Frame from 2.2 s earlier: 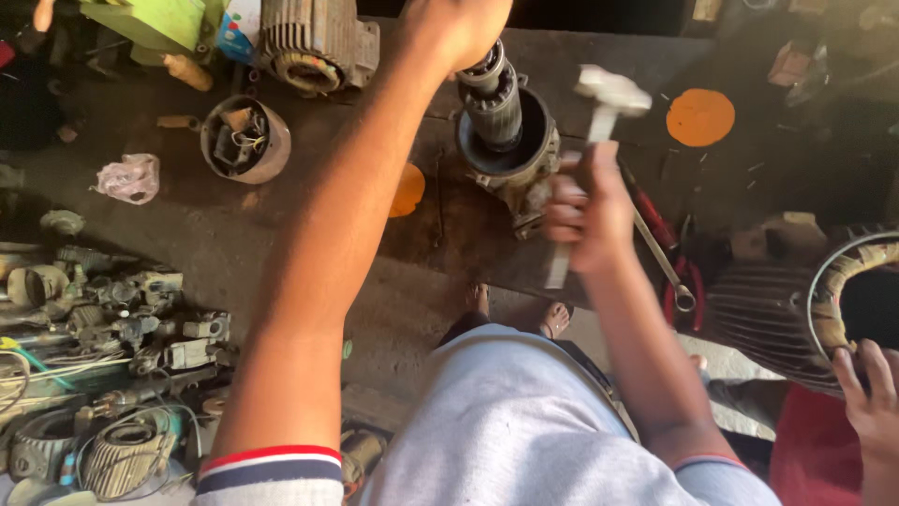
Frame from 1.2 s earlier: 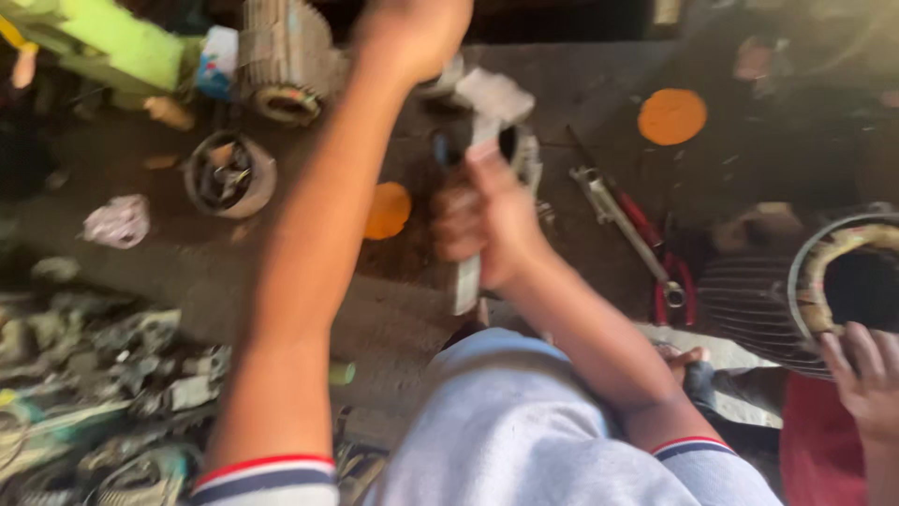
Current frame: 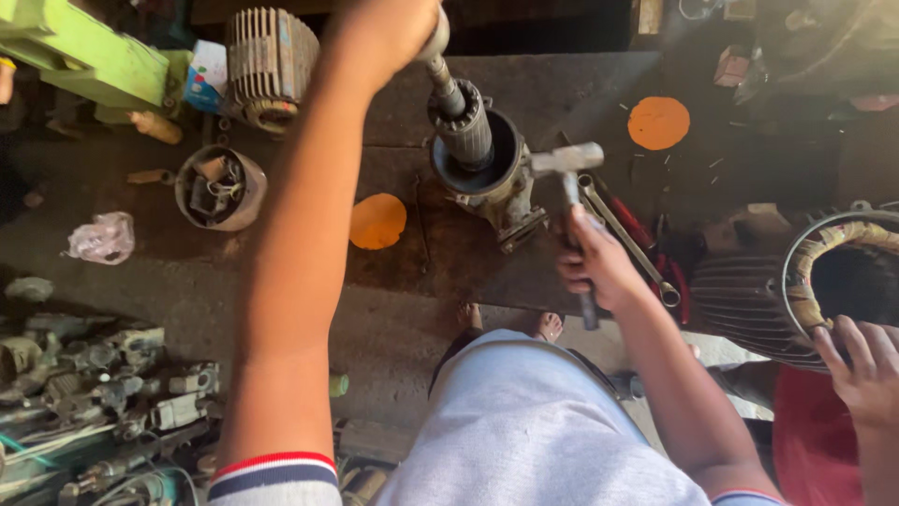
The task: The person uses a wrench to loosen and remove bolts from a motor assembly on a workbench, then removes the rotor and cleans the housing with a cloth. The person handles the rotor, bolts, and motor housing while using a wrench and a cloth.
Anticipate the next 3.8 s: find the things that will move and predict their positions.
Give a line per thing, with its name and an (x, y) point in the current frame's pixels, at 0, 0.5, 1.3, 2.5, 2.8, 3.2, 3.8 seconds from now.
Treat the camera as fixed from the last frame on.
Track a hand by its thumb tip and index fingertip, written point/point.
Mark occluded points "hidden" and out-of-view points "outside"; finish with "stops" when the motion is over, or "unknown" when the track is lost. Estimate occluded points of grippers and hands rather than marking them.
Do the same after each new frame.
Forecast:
metal hammer: (573, 204) (648, 231) (633, 225) (625, 220) stops
small ball bearing: (433, 31) (384, 263) (298, 195) stops
left hand: outside/(410, 23) (390, 223)/(391, 249) (308, 228)/(312, 227) (408, 47)/(405, 76) (422, 27)/(412, 66) (422, 58)/(418, 87) (397, 255)/(387, 239)
right hand: (582, 207)/(562, 230) (625, 245)/(629, 239) (629, 244)/(654, 226) (547, 268)/(567, 256) (544, 263)/(565, 251) (541, 261)/(552, 251) (546, 321)/(573, 308)

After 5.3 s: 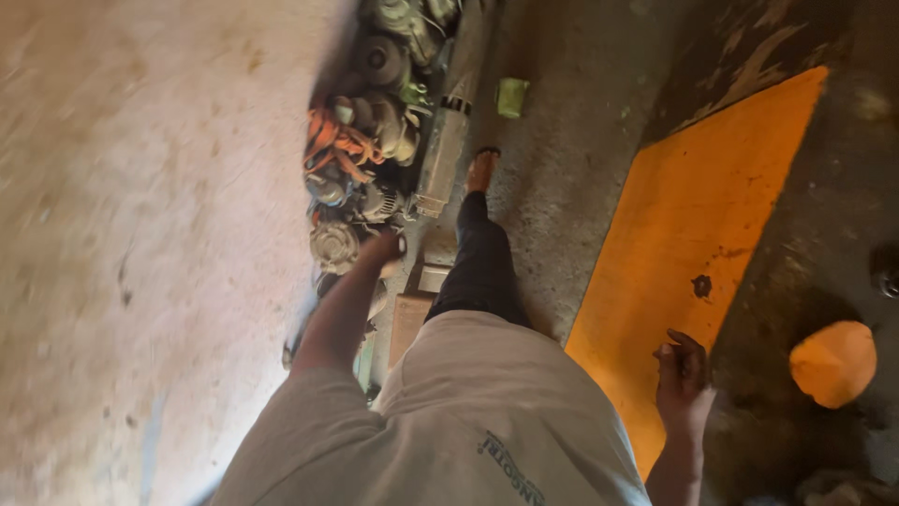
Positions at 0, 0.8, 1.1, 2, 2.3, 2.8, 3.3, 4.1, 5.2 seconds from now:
left hand: (408, 251)/(406, 240) outside outside outside outside outside outside outside unknown
right hand: (667, 352)/(672, 339) (605, 353)/(616, 350) (612, 366)/(621, 361) outside outside outside outside outside unknown

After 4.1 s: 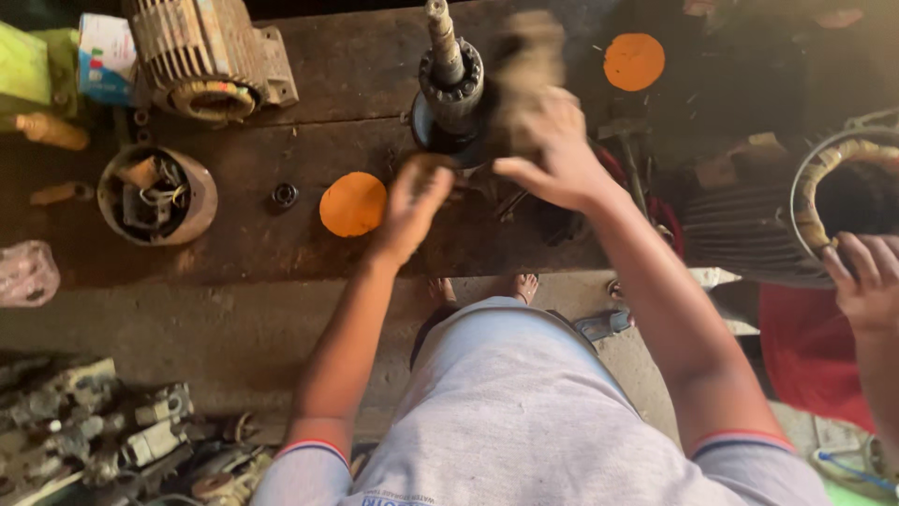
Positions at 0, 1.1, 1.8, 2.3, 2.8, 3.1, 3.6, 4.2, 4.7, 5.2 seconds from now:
dirty brown cloth: (525, 84) outside (581, 37) (491, 12) (476, 112) (694, 68) (427, 128) (162, 102) (255, 142) (255, 142)
left hand: (444, 168)/(451, 163) (357, 25)/outside (465, 7)/outside outside outside (534, 157)/(520, 114) (331, 164)/(351, 111) (212, 83)/(139, 80) (475, 176)/(468, 168) (387, 195)/(379, 190)
right hand: (507, 157)/(534, 86) (387, 22)/outside (602, 37)/outside (511, 27)/(504, 3) (516, 126)/(501, 102) outside (586, 171)/(583, 145) (620, 177)/(617, 140) (554, 180)/(556, 161) (544, 191)/(532, 177)

